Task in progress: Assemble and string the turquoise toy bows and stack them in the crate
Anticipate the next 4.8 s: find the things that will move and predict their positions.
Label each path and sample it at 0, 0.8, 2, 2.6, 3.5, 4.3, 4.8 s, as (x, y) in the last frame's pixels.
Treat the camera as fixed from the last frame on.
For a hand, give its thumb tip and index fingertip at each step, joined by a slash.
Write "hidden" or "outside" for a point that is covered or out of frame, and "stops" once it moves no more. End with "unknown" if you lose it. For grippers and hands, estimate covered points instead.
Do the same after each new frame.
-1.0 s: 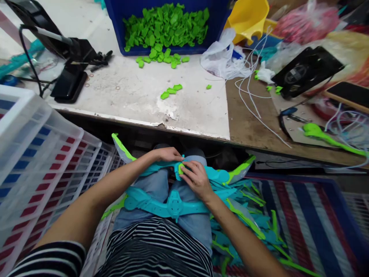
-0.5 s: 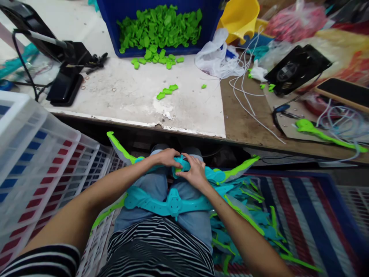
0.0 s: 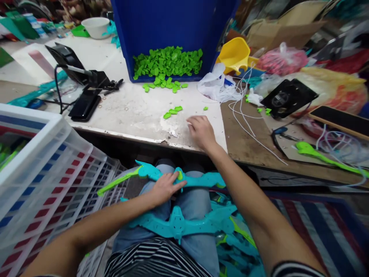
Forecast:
turquoise toy bow: (177, 225) (179, 217) (177, 213) (179, 218) (179, 211) (177, 217) (178, 212)
small green plastic cap: (178, 109) (205, 141) (175, 215) (180, 213) hidden hidden hidden
small green plastic cap: (167, 115) (167, 115) (167, 115) (167, 115) (191, 137) (178, 217) (176, 221)
left hand: (176, 187)/(185, 182) (177, 215)/(179, 195) (178, 211)/(176, 209) (179, 219)/(181, 202) (184, 211)/(175, 206) (185, 206)/(175, 208) (181, 216)/(174, 208)
right hand: (189, 126)/(185, 123) (204, 139)/(202, 135) (173, 215)/(178, 204) (179, 167)/(177, 163) (191, 142)/(189, 141) (177, 222)/(175, 214) (174, 218)/(179, 199)

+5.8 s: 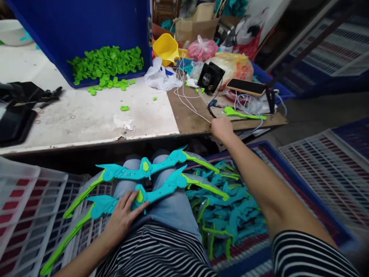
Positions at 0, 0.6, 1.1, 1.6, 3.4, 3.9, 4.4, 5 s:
turquoise toy bow: (140, 198) (136, 203) (136, 202) (141, 203) (138, 202) (137, 219) (145, 220) (145, 220)
small green plastic cap: (140, 196) (136, 200) (136, 200) (139, 201) (134, 201) (131, 219) (131, 220) hidden
white bowstring: (190, 109) (210, 136) (211, 140) (205, 139) hidden hidden hidden (186, 223)
white bowstring: (183, 96) (183, 96) (183, 96) (183, 96) hidden hidden (199, 194) (225, 192)
left hand: (133, 212)/(148, 204) (203, 210)/(205, 211) (210, 207)/(212, 205) (215, 206)/(209, 213) unknown
right hand: (204, 123)/(209, 130) (234, 201)/(233, 203) (229, 203)/(226, 204) (220, 206)/(221, 194) (203, 185)/(201, 185) (204, 197)/(201, 200) (208, 194)/(207, 197) (243, 183)/(238, 185)

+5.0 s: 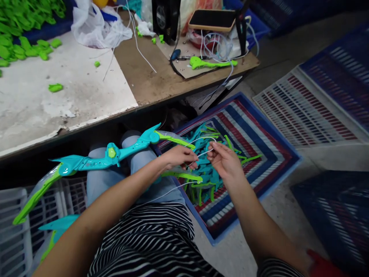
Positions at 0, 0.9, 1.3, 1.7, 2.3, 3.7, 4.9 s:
turquoise toy bow: (112, 155) (112, 155) (112, 155) (113, 154) (113, 154) (116, 154) (104, 156)
white bowstring: (203, 153) (210, 134) (217, 157) (200, 147) (201, 144) (133, 161) (86, 170)
left hand: (198, 157)/(196, 162) (195, 145)/(196, 148) (187, 154)/(191, 155) (191, 150)/(192, 151) (190, 150)/(193, 150) (94, 184)/(111, 178) outside/(1, 181)
right hand: (212, 142)/(209, 144) (205, 150)/(205, 149) (235, 181)/(233, 181) (197, 147)/(197, 149) (194, 147)/(193, 148) (117, 153)/(112, 148) (97, 159)/(93, 158)

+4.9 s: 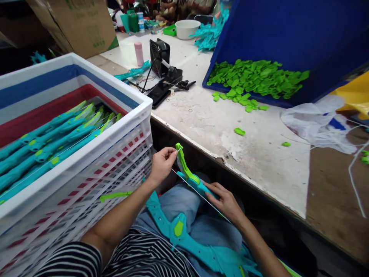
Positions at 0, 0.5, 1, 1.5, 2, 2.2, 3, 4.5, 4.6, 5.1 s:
turquoise toy bow: (206, 191) (205, 190) (208, 199) (225, 208) (237, 221) (237, 222) (240, 224) (224, 221) stops
white bowstring: (199, 194) (199, 193) (194, 188) (189, 148) (229, 215) (235, 214) (251, 221) (209, 239) stops
left hand: (178, 151)/(177, 153) (185, 149)/(179, 148) (180, 153)/(176, 153) (185, 157)/(189, 159) (178, 146)/(179, 147) (185, 149)/(181, 150) (186, 151)/(185, 152) (141, 208)/(141, 201) (135, 224)/(135, 216) (126, 226)/(119, 238)
right hand: (206, 191)/(200, 182) (207, 191)/(202, 182) (179, 151)/(180, 154) (230, 126)/(227, 131) (180, 155)/(177, 156) (184, 153)/(181, 152) (187, 152)/(181, 150) (162, 186)/(156, 183) (145, 194)/(138, 191) (129, 202)/(123, 190)

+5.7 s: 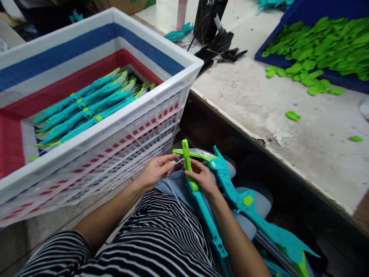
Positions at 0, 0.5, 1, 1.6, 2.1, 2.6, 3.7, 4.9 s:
turquoise toy bow: (246, 202) (246, 202) (246, 202) (246, 202) (246, 202) (246, 202) (246, 202) (252, 211)
turquoise toy bow: (209, 223) (211, 224) (209, 223) (207, 219) (216, 217) (219, 222) (241, 249) (232, 239)
white bowstring: (180, 204) (184, 204) (189, 204) (186, 196) (222, 212) (223, 233) (239, 248) (235, 235)
white bowstring: (226, 213) (226, 213) (226, 213) (226, 213) (226, 213) (226, 213) (226, 213) (230, 224)
left hand: (180, 163)/(182, 159) (182, 149)/(179, 150) (186, 145)/(183, 145) (187, 144)/(184, 142) (208, 148)/(207, 151) (204, 137)/(193, 133) (200, 138)/(196, 138) (185, 155)/(190, 151)
right hand: (184, 172)/(184, 159) (186, 173)/(186, 159) (184, 172)/(184, 159) (188, 143)/(188, 145) (245, 128)/(237, 130) (195, 146)/(189, 145) (203, 139)/(194, 137) (240, 175)/(237, 172)

